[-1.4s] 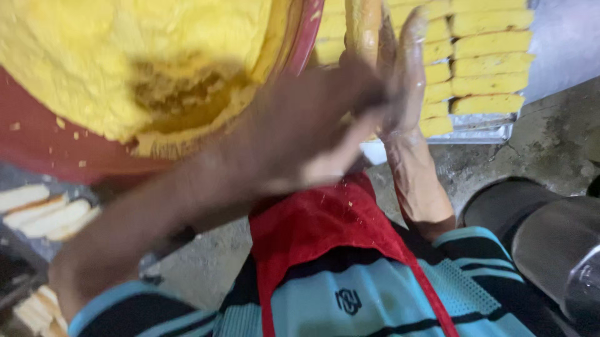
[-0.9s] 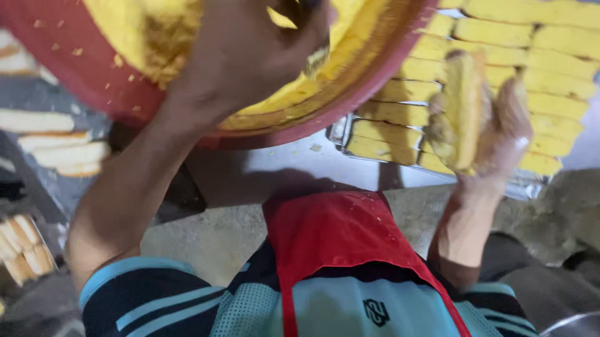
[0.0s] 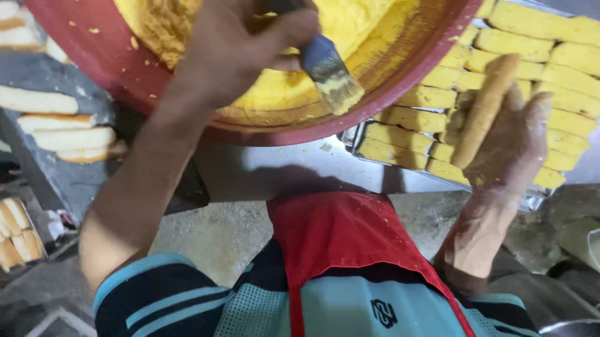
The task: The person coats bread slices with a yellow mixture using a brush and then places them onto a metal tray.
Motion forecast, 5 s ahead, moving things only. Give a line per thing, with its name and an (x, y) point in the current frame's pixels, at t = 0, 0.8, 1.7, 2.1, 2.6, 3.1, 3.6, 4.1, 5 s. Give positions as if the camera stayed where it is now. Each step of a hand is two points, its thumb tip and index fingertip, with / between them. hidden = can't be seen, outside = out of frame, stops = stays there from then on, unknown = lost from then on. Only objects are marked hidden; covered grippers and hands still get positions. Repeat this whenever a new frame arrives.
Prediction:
blue-handled brush: (314, 51) (505, 184) (414, 97) (406, 98) (483, 127) (477, 120) (474, 120) (468, 121) (481, 142)
yellow-coated bread slice: (485, 110) (488, 93) (485, 162) (481, 164) (484, 159) (484, 160) (483, 160) (480, 161) (486, 163)
left hand: (319, 36)/(315, 31) (492, 171)/(540, 164) (430, 97)/(424, 90) (421, 101)/(415, 91) (494, 135)/(498, 123) (488, 128)/(490, 117) (485, 129)/(486, 119) (479, 130)/(479, 120) (484, 153)/(489, 148)
right hand: (554, 107)/(489, 83) (578, 93)/(491, 65) (485, 172)/(502, 156) (487, 177)/(501, 169) (472, 169)/(488, 159) (460, 167)/(469, 163) (451, 170)/(470, 155) (459, 173)/(475, 167) (455, 167)/(477, 166)

